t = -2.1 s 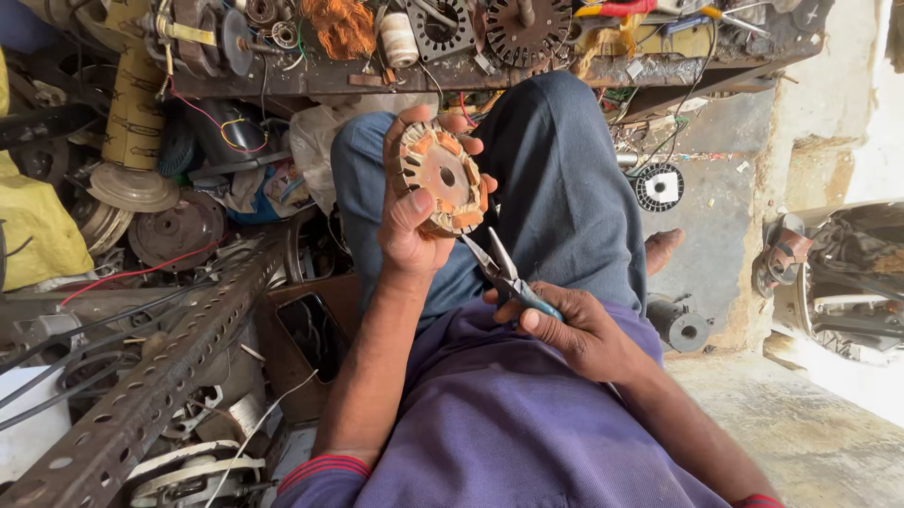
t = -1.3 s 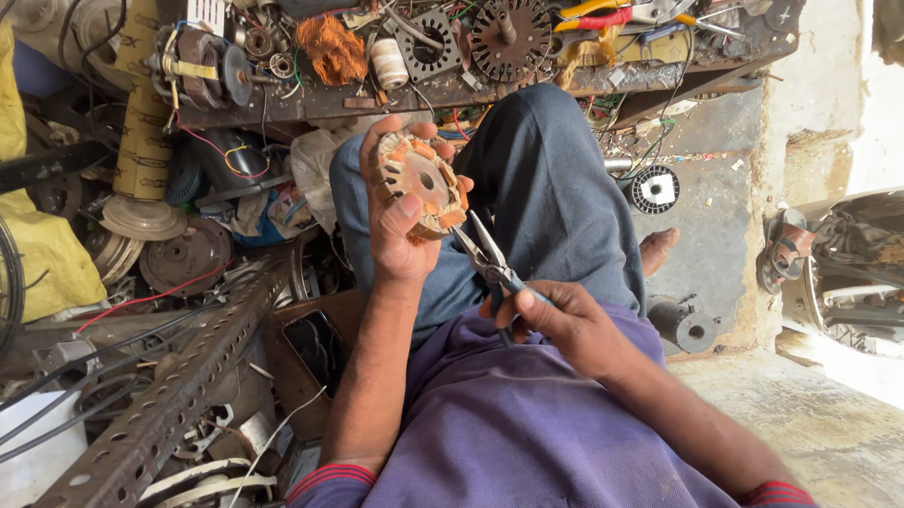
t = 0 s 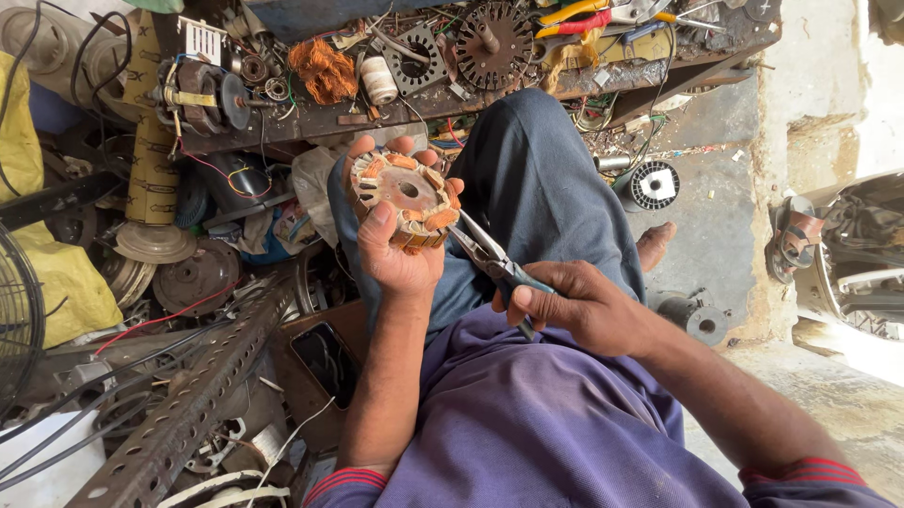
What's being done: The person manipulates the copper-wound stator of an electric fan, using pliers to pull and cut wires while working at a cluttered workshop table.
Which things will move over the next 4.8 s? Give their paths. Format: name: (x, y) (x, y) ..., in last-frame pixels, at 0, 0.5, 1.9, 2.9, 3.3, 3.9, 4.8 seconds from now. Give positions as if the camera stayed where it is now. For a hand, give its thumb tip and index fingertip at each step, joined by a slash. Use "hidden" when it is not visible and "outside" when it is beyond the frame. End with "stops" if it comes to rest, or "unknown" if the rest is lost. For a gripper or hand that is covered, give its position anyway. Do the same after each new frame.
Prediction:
copper-wound fan stator: (404, 198) (406, 196) (405, 205) (435, 222) (441, 224) (477, 218) (223, 184)
blue-handled needle-nose pliers: (506, 271) (510, 269) (504, 273) (534, 291) (527, 281) (520, 299) (409, 34)
small copper wire coil: (441, 219) (441, 216) (448, 224) (482, 258) (481, 264) (504, 283) (377, 35)
left hand: (382, 206)/(366, 138) (378, 202)/(368, 137) (380, 234)/(357, 155) (424, 275)/(396, 152) (433, 283)/(404, 154) (415, 225)/(472, 155) (255, 170)/(166, 156)
right hand: (515, 295)/(500, 309) (520, 294)/(507, 307) (509, 298)/(500, 303) (531, 320)/(515, 307) (535, 317)/(517, 306) (559, 289)/(552, 352) (426, 52)/(430, 51)

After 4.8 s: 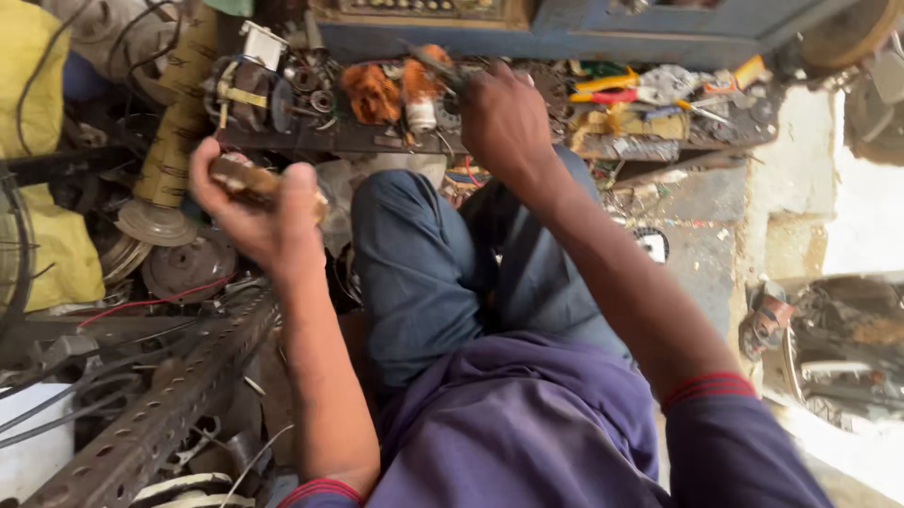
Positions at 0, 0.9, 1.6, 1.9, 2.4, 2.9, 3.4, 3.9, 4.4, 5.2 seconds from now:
copper-wound fan stator: (266, 188) (307, 203) (352, 130) (303, 189) (439, 289) (517, 299) (497, 280) (488, 278) (481, 296) (400, 267)
blue-handled needle-nose pliers: (455, 79) hidden (458, 38) (570, 201) (583, 396) (591, 402) (599, 408) stops
small copper wire coil: (422, 75) hidden (369, 68) stops
yellowish insulation paper scrap: hidden hidden hidden hidden hidden hidden (549, 325) (534, 332) (519, 339) (646, 375)
left hand: (299, 180)/(218, 154) (334, 200)/(282, 153) (376, 166)/(323, 66) (253, 193)/(300, 118) (368, 313)/(439, 190) (491, 330)/(508, 202) (454, 295)/(507, 205) (469, 295)/(485, 205) (458, 306)/(475, 228) (408, 224)/(442, 245)
right hand: (466, 97)/(470, 96) (401, 62)/(411, 54) (477, 60)/(479, 54) (591, 239)/(569, 221) (598, 418)/(593, 393) (518, 362)/(527, 326) (551, 330)/(552, 328) (530, 345)/(533, 323) (527, 337)/(523, 335) (655, 370)/(669, 355)

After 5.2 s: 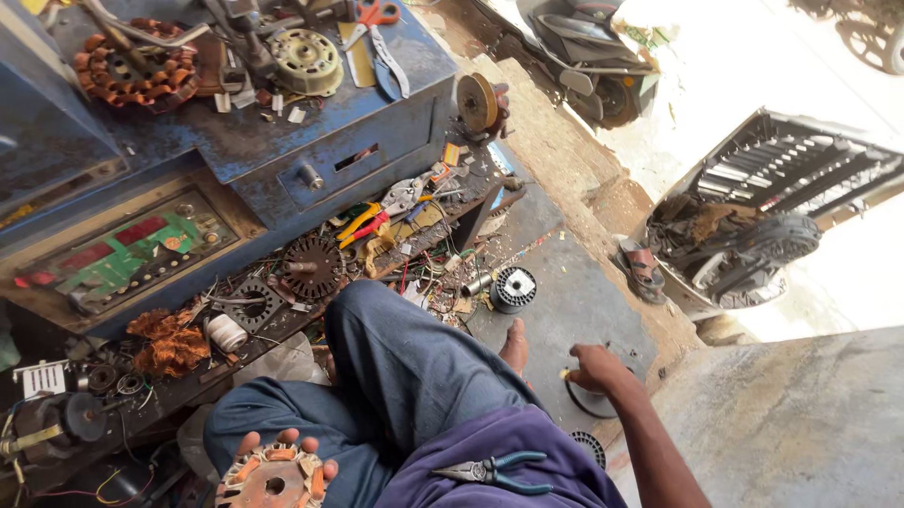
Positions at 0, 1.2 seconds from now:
copper-wound fan stator: (271, 483) (358, 421)
left hand: (258, 436)/(295, 433) (429, 416)/(398, 366)
right hand: (568, 367)/(569, 346) (375, 376)/(332, 413)

